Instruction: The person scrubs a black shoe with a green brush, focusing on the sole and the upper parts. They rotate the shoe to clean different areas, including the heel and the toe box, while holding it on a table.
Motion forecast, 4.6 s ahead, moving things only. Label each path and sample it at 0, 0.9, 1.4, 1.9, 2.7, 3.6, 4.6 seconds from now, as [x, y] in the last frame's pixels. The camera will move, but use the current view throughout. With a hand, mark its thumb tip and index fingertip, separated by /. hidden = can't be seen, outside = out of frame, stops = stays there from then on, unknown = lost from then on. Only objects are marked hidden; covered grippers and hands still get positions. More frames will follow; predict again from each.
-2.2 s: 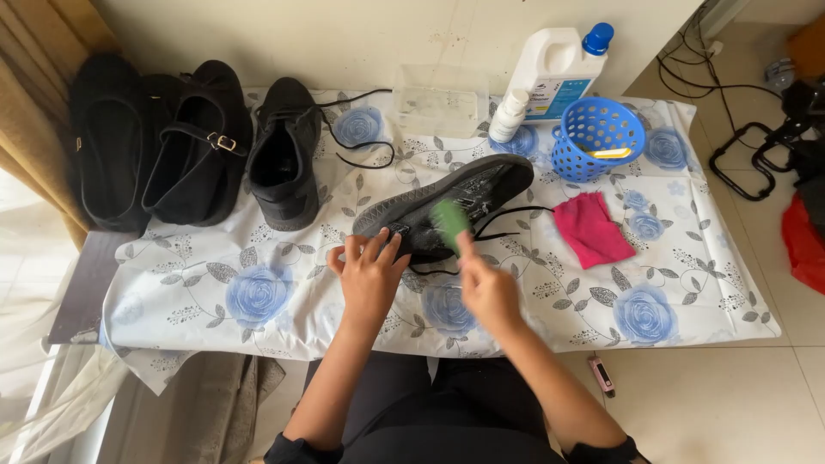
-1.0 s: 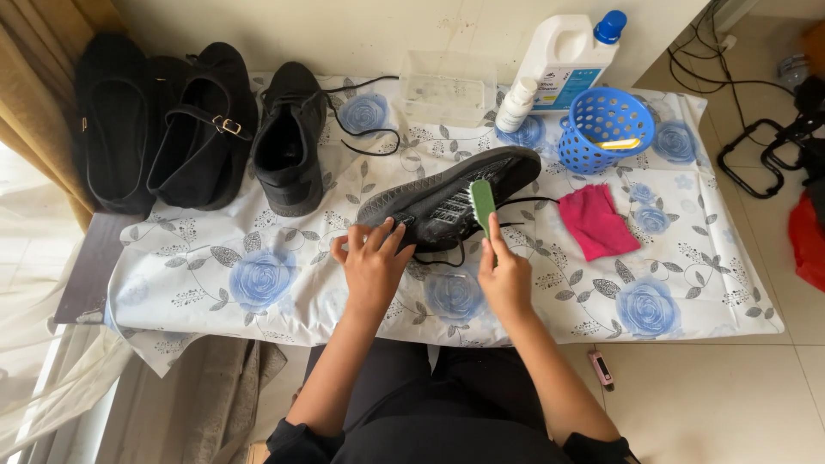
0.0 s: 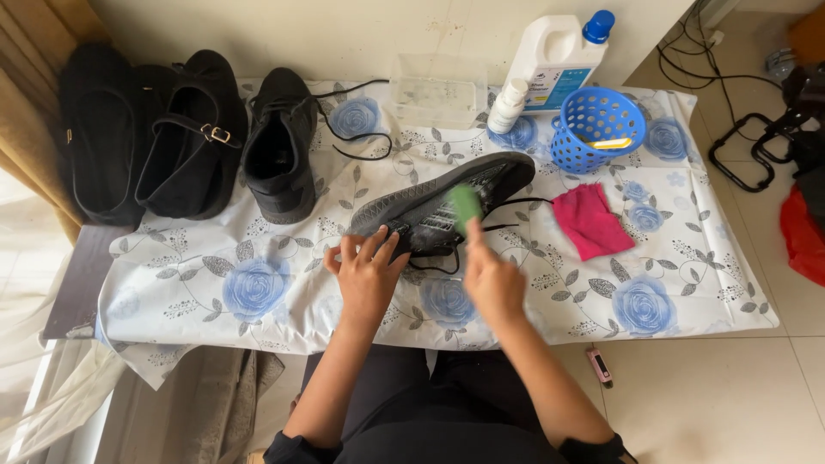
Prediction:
green scrub brush: [467, 211] [478, 193] [500, 188] [526, 175] [504, 172] [408, 245] [442, 219]
left hand: [405, 253]/[393, 237] [406, 253]/[394, 237] [407, 251]/[393, 236] [408, 251]/[395, 236] [407, 254]/[396, 238] [401, 256]/[372, 218] [404, 258]/[372, 222]
right hand: [474, 250]/[471, 221] [475, 236]/[474, 207] [502, 231]/[497, 210] [525, 212]/[528, 187] [502, 213]/[502, 185] [423, 285]/[412, 261] [447, 263]/[440, 238]

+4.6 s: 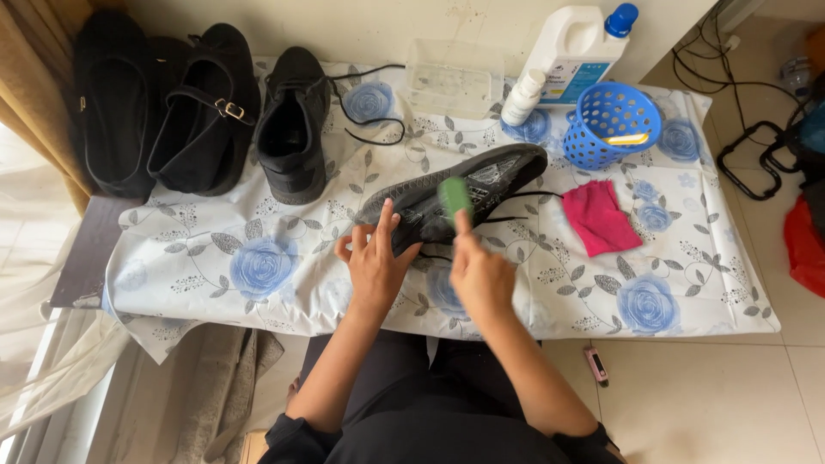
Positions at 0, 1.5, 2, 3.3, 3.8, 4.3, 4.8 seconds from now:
black lace-up sneaker: [450, 195] [456, 191] [454, 186] [453, 169] [449, 162] stops
green scrub brush: [456, 204] [437, 235] [469, 214] [461, 199] [443, 212] [475, 187] [479, 185]
left hand: [416, 241]/[388, 202] [413, 235]/[392, 198] [415, 228]/[403, 205] [410, 204]/[400, 194] [403, 191]/[396, 185] stops
right hand: [459, 248]/[454, 222] [440, 275]/[436, 248] [471, 250]/[470, 222] [462, 241]/[454, 218] [448, 250]/[445, 221] [479, 225]/[477, 194] [482, 222]/[480, 191]

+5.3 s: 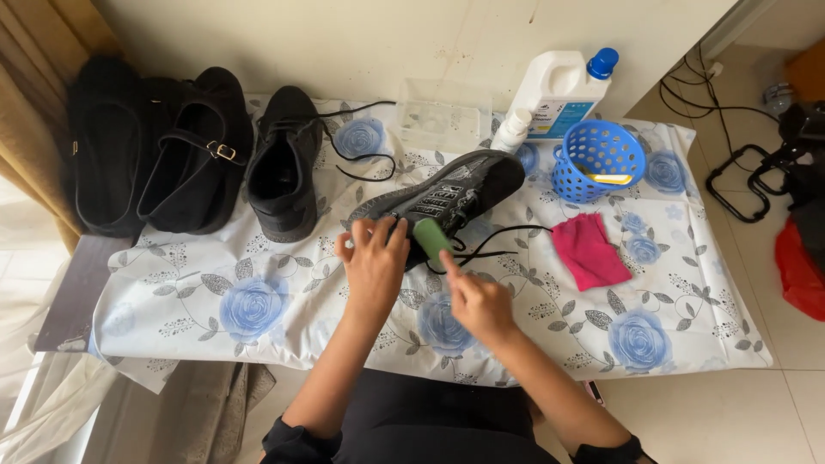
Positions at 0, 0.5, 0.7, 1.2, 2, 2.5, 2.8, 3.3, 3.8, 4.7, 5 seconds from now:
black lace-up sneaker: [438, 202] [437, 208] [439, 206] [440, 218] [438, 218] [439, 215] [439, 217] [441, 222] [442, 231] stops
green scrub brush: [434, 242] [493, 189] [433, 247] [489, 199] [510, 186] [472, 213] [510, 190] [422, 251] [415, 253] [406, 244] [447, 229]
left hand: [401, 238]/[402, 225] [406, 243]/[408, 237] [405, 246]/[406, 239] [413, 258]/[410, 250] [412, 257]/[412, 247] [412, 252]/[407, 242] [413, 256]/[410, 246] [412, 269]/[413, 263] [395, 277]/[370, 251] stops
right hand: [452, 278]/[444, 269] [503, 224]/[499, 197] [454, 286]/[437, 259] [492, 236]/[493, 205] [507, 229]/[505, 205] [475, 260]/[469, 251] [505, 230]/[502, 208] [438, 287]/[429, 258] [431, 291]/[421, 259] [411, 284]/[408, 253] [449, 266]/[452, 241]

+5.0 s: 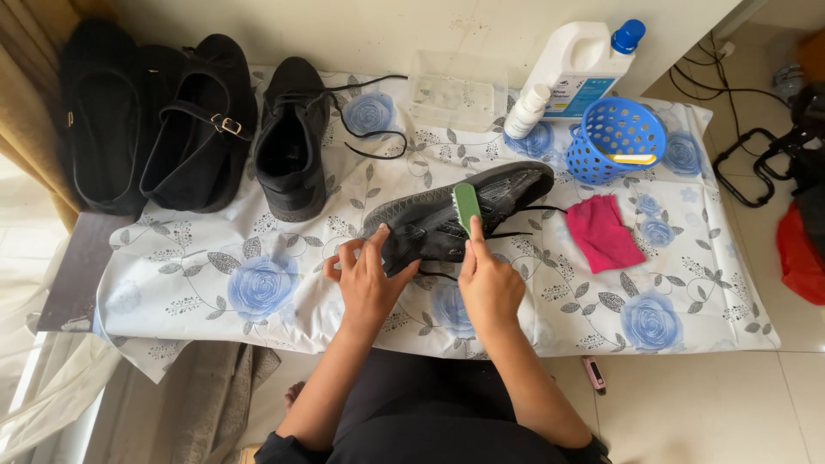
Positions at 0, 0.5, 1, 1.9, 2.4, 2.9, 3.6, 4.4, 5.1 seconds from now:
green scrub brush: [468, 209] [496, 152] [454, 95] [439, 222] [409, 240] [473, 211] [477, 219] [441, 231] [460, 214]
left hand: [412, 260]/[383, 233] [405, 262]/[378, 242] [413, 257]/[391, 249] [408, 262]/[391, 255] [409, 266]/[394, 256] [411, 265]/[396, 259] [412, 265]/[397, 259] [408, 262]/[408, 264] [406, 261]/[409, 264]
right hand: [470, 247]/[473, 221] [511, 188]/[508, 162] [459, 104]/[473, 102] [445, 258]/[441, 226] [424, 282]/[413, 251] [470, 251]/[469, 221] [475, 259]/[474, 230] [443, 269]/[438, 247] [457, 254]/[456, 239]

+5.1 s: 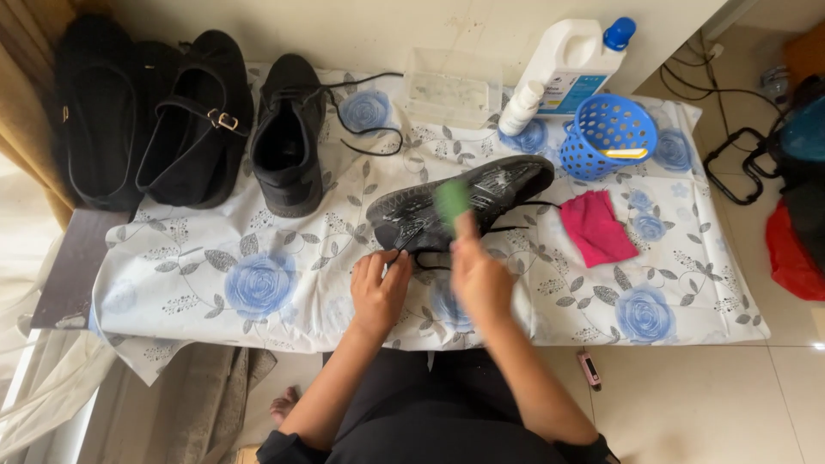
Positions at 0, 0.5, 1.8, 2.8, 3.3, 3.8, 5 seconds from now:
black lace-up sneaker: [458, 204] [457, 208] [456, 185] [461, 199] [460, 200] [457, 194] [463, 207]
green scrub brush: [455, 208] [458, 214] [443, 229] [444, 238] [440, 233] [494, 194] [427, 237]
left hand: [401, 254]/[404, 257] [404, 260]/[404, 259] [413, 238]/[413, 242] [420, 257]/[418, 267] [421, 261]/[420, 270] [414, 246]/[414, 252] [417, 269]/[416, 274]
right hand: [452, 247]/[451, 232] [458, 250]/[459, 222] [445, 273]/[445, 244] [452, 276]/[450, 245] [448, 276]/[449, 237] [488, 241]/[492, 206] [440, 277]/[434, 244]

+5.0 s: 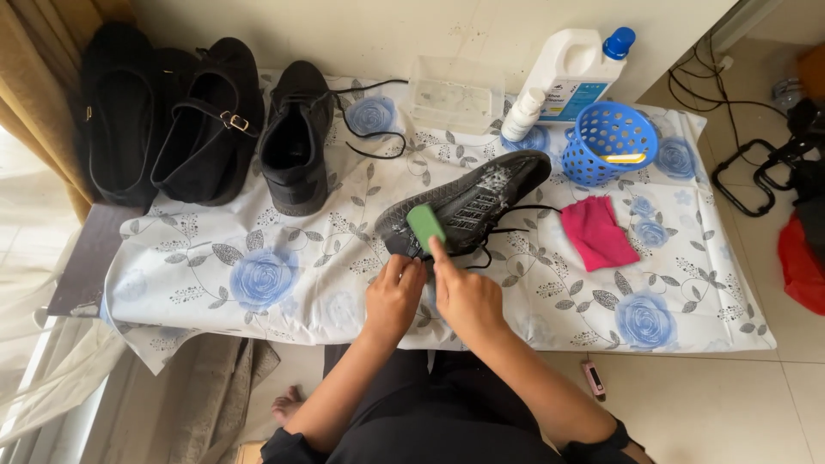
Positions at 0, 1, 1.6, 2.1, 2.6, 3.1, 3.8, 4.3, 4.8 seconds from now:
black lace-up sneaker: [463, 204] [463, 208] [462, 209] [463, 206] [462, 205] [455, 182] [454, 181] [452, 180] [450, 192]
green scrub brush: [427, 231] [435, 229] [446, 222] [436, 250] [514, 202] [454, 215] [470, 193] [460, 208] [484, 94]
left hand: [417, 263]/[415, 268] [420, 267]/[413, 266] [418, 267]/[414, 268] [416, 263]/[412, 265] [413, 258]/[409, 261] [405, 225]/[400, 231] [419, 230]/[413, 235] [411, 225]/[405, 228] [426, 242]/[416, 240]
right hand: [438, 270]/[433, 238] [435, 270]/[432, 238] [446, 264]/[443, 227] [449, 286]/[442, 256] [516, 238]/[519, 211] [462, 255]/[455, 228] [475, 233]/[469, 205] [467, 252]/[466, 211] [489, 112]/[495, 97]

